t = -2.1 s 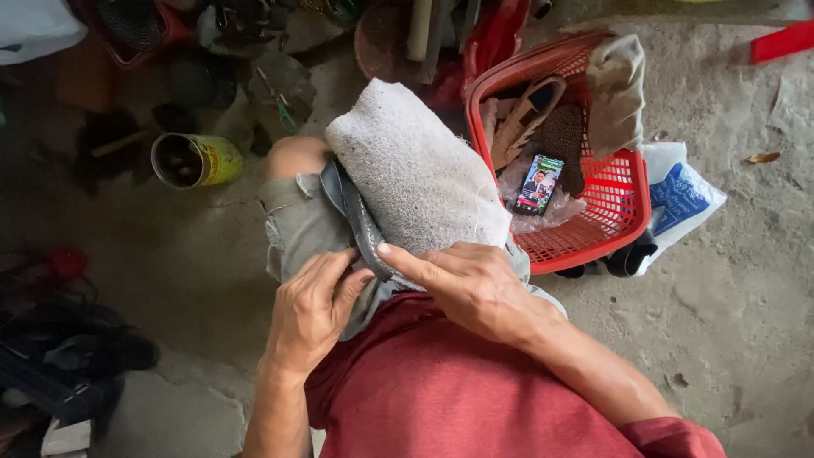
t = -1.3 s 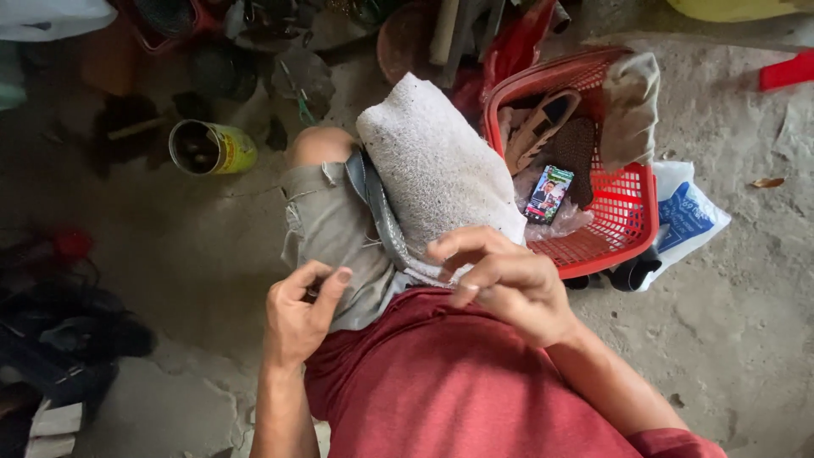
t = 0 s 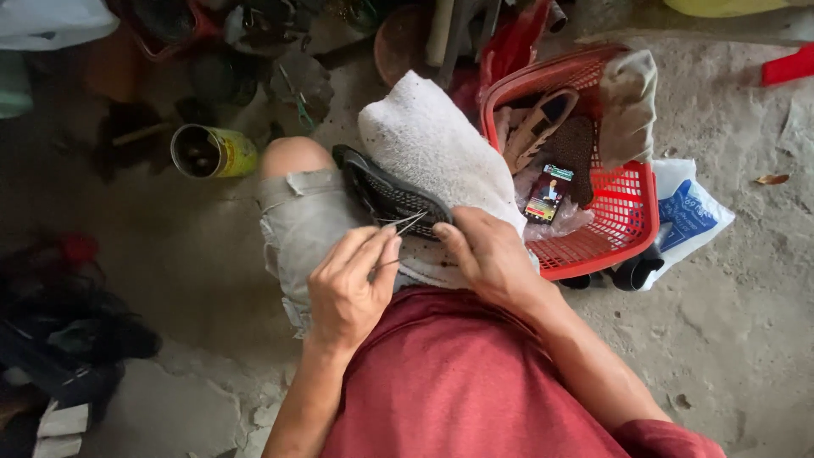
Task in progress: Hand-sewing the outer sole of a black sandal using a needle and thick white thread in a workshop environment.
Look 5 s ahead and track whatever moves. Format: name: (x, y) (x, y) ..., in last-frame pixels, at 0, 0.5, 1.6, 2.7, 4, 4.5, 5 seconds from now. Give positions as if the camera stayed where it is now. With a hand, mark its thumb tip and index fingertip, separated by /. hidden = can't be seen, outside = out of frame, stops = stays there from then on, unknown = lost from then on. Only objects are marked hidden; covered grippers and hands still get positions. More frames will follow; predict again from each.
black sandal with white stitching: (389, 196) (389, 189) (370, 208) (398, 188) (395, 174) stops
stitching awl needle: (385, 263) (415, 238) (351, 244) (407, 255) (430, 231) stops
thick white thread: (407, 221) (407, 206) (434, 222) (419, 224) (483, 197) stops
left hand: (397, 238)/(397, 232) (417, 218)/(414, 210) (369, 250)/(359, 226) (419, 227)/(428, 223) (441, 202)/(444, 205) stops
right hand: (440, 231)/(449, 235) (443, 227)/(448, 230) (463, 215)/(461, 187) (434, 247)/(454, 244) (550, 204)/(573, 169) (569, 193)/(573, 173) (573, 195)/(575, 177)

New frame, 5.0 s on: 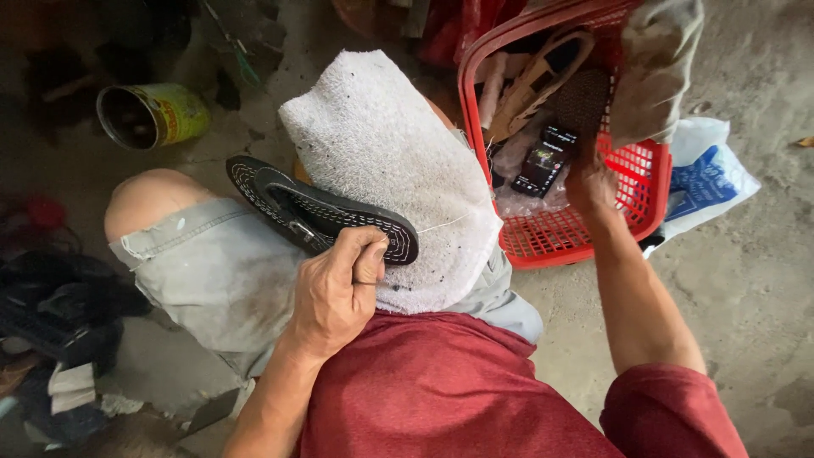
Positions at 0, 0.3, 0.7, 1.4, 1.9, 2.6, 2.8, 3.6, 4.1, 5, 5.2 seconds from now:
black sandal with white stitching: (322, 214) (319, 216) (310, 221) (338, 229) (344, 221) (324, 250) (327, 243) (310, 264) (308, 262) (296, 284) (299, 275)
stitching awl needle: (365, 282) (366, 282) (344, 277) (332, 276) (386, 274) (337, 288) (328, 275) (311, 273) hidden hidden hidden
thick white thread: (440, 226) (440, 226) (440, 226) (440, 226) (440, 226) (440, 226) (440, 226) (440, 226) (402, 286) (416, 255) (417, 231)
left hand: (378, 246)/(387, 244) (377, 249)/(385, 246) (358, 260)/(365, 258) (323, 322)/(329, 292) (357, 308)/(386, 277) (306, 324)/(336, 288) (297, 313)/(326, 277) (290, 297)/(312, 273) (283, 294)/(297, 290) (286, 300)/(282, 302) (279, 299)/(245, 308)
right hand: (572, 169)/(577, 146) (529, 180)/(534, 170) (391, 264)/(403, 245) (416, 262)/(418, 258) (426, 257)/(431, 257) (364, 288)/(374, 278) (354, 277)/(372, 272) (332, 317)/(346, 284) (324, 377)/(308, 376) (332, 303)/(300, 284) (325, 300)/(304, 280)

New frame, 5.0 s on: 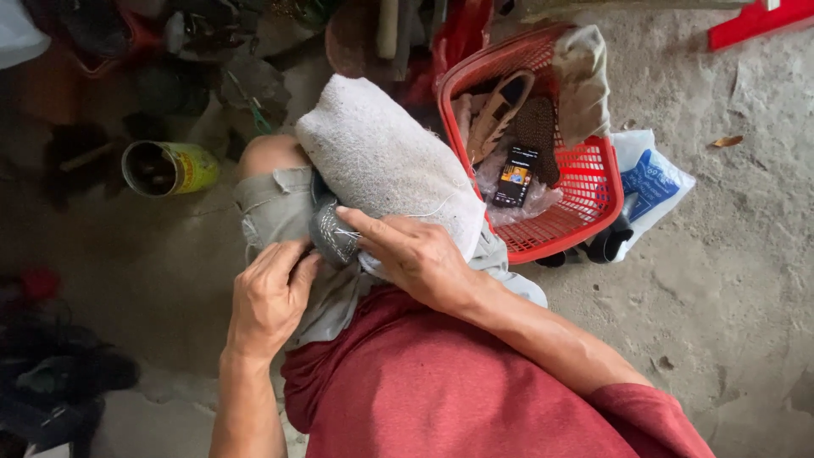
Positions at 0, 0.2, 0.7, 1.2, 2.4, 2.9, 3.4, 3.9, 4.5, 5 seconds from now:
black sandal with white stitching: (331, 226) (331, 224) (336, 222) (335, 217) (327, 235) (337, 231) (352, 217) (404, 211) (365, 359) (382, 332)
thick white thread: (426, 214) (426, 208) (357, 216) (388, 210) (374, 221) (412, 196) (396, 205) hidden hidden hidden
left hand: (319, 251)/(313, 260) (309, 263)/(273, 285) (309, 267)/(300, 291) (333, 263)/(339, 265) (306, 280)/(303, 287) (344, 250)/(340, 219) (349, 232)/(369, 229) (335, 287)/(296, 227) (344, 387)/(337, 343) (252, 338)/(234, 305)
right hand: (363, 241)/(339, 211) (355, 244)/(340, 216) (446, 261)/(427, 263) (356, 249)/(361, 212) (416, 205)/(421, 198) (416, 212)/(407, 208) (383, 247)/(411, 240) (471, 169)/(442, 161) (371, 288)/(337, 259) (417, 288)/(392, 244)

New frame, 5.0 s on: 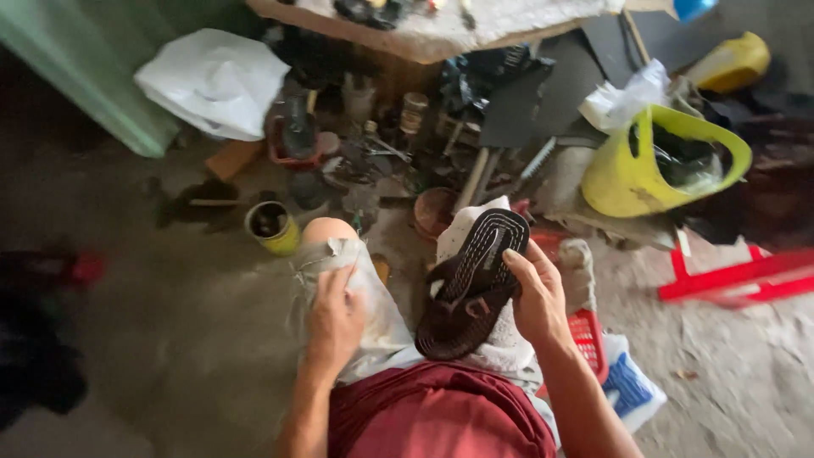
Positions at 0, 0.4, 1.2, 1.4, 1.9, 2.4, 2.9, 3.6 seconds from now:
black sandal with white stitching: (472, 285) (467, 278) (484, 250) (481, 252) (455, 248) (440, 226) (444, 226) (446, 219)
stitching awl needle: hidden (444, 272) (496, 243) (496, 243) (464, 228) (431, 226) (418, 224) hidden
thick white thread: hidden hidden hidden hidden (509, 222) (509, 222) (509, 222) (481, 193)
left hand: (352, 296)/(357, 267) (424, 276)/(429, 247) (467, 260)/(491, 236) (469, 263)/(491, 239) (437, 246)/(461, 227) (406, 233)/(427, 225) (405, 230)/(419, 221) (403, 226)/(408, 233)
right hand: (508, 253)/(495, 234) (499, 262)/(494, 253) (498, 259)/(494, 267) (497, 260)/(494, 269) (464, 257)/(482, 267) (430, 239)/(446, 246) (441, 242)/(445, 233) (450, 231)/(449, 229)

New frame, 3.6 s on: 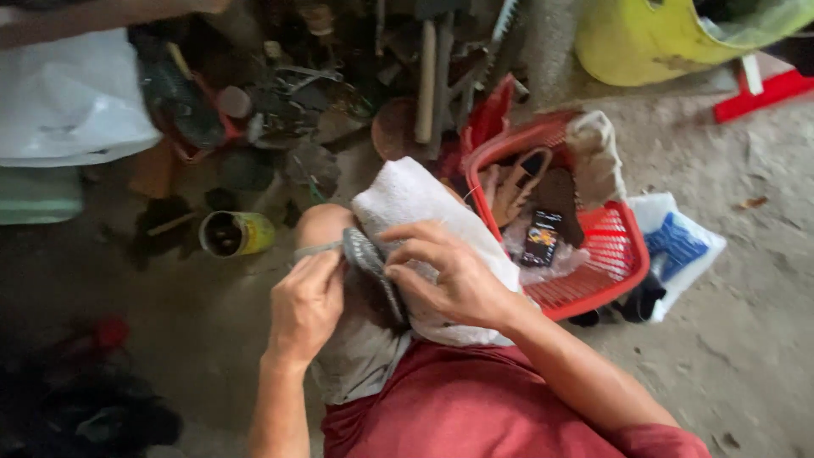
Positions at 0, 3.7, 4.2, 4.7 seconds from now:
black sandal with white stitching: (374, 270) hidden hidden (409, 257)

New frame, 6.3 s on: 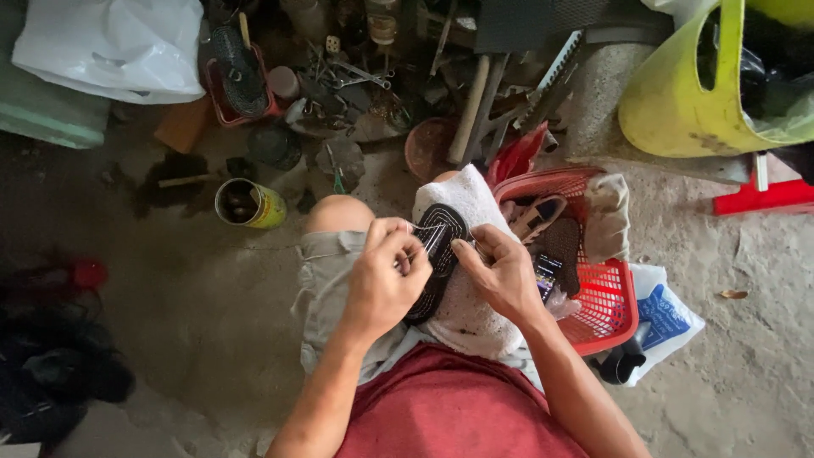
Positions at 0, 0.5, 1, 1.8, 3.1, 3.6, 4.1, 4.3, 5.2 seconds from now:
black sandal with white stitching: (436, 258) (410, 268) (414, 254) (441, 249) (442, 256) (432, 249) (438, 251) (427, 268) (420, 272)
stitching awl needle: (404, 263) (403, 272) (402, 282) (447, 288) (455, 241) (441, 237) hidden hidden hidden
thick white thread: (427, 234) (464, 243) (439, 251) (451, 248) hidden hidden (505, 253) (459, 257) (439, 250)
left hand: (422, 256)/(419, 257) (364, 281)/(363, 265) (410, 265)/(419, 258) (443, 263)/(455, 258) (426, 271)/(456, 248) (411, 264)/(438, 238) (399, 250)/(423, 243) (387, 258)/(402, 249) (411, 258)/(399, 270)
right hand: (458, 247)/(461, 247) (519, 247)/(533, 234) (482, 242)/(467, 255) (468, 267)/(479, 284) (466, 262)/(475, 274) (440, 265)/(461, 273) (431, 269)/(447, 266) (505, 257)/(508, 252) (445, 257)/(432, 242)

